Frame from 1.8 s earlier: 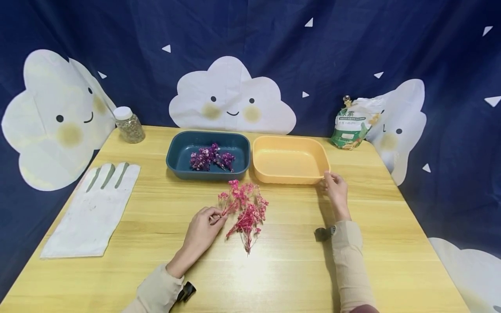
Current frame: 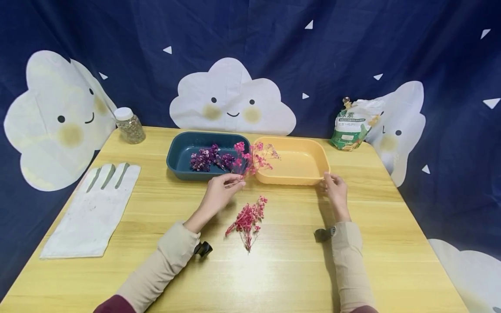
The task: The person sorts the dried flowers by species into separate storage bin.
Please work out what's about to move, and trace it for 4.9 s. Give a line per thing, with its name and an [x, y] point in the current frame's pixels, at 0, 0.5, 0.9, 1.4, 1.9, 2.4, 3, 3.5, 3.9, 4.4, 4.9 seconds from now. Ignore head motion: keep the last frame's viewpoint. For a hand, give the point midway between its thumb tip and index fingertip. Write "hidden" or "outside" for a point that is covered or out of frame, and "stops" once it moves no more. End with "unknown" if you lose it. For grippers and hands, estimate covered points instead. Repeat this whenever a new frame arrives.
pink dried flower sprig: [254, 158] [266, 145] [276, 147] [282, 157] [279, 160] stops
pink dried flower sprig: [249, 214] [249, 214] [249, 214] [249, 214] [249, 214] [249, 214] [249, 214] [250, 213] [251, 214] [255, 206] [267, 171]
left hand: [242, 181] [255, 163] [265, 159] [268, 166] [270, 161] [260, 179] [236, 213] [233, 228] [233, 229] [236, 221] [247, 191]

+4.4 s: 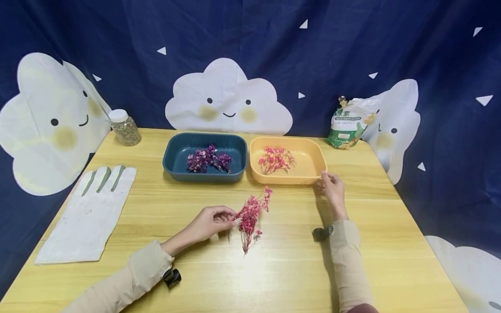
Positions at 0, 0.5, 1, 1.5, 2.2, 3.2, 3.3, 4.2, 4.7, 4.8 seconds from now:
pink dried flower sprig: [253, 206] [264, 170] [275, 155] [278, 153] [285, 159] [284, 165] stops
left hand: [234, 222] [244, 192] [260, 169] [267, 160] [277, 161] [273, 169] [270, 175] [239, 227] [244, 245] [245, 245]

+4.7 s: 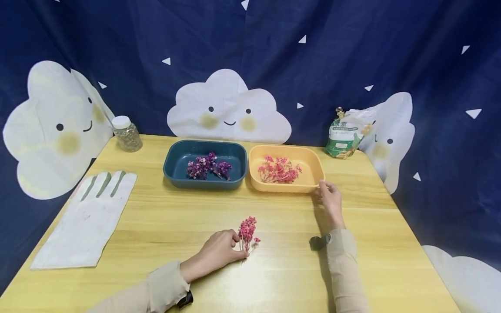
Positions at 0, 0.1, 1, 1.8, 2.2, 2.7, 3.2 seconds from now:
small pink dried flower sprig: [247, 232] [248, 232] [251, 227] [252, 225] [254, 221] [261, 181] [265, 157]
left hand: [243, 251] [243, 251] [246, 249] [245, 247] [247, 241] [252, 205] [259, 173]

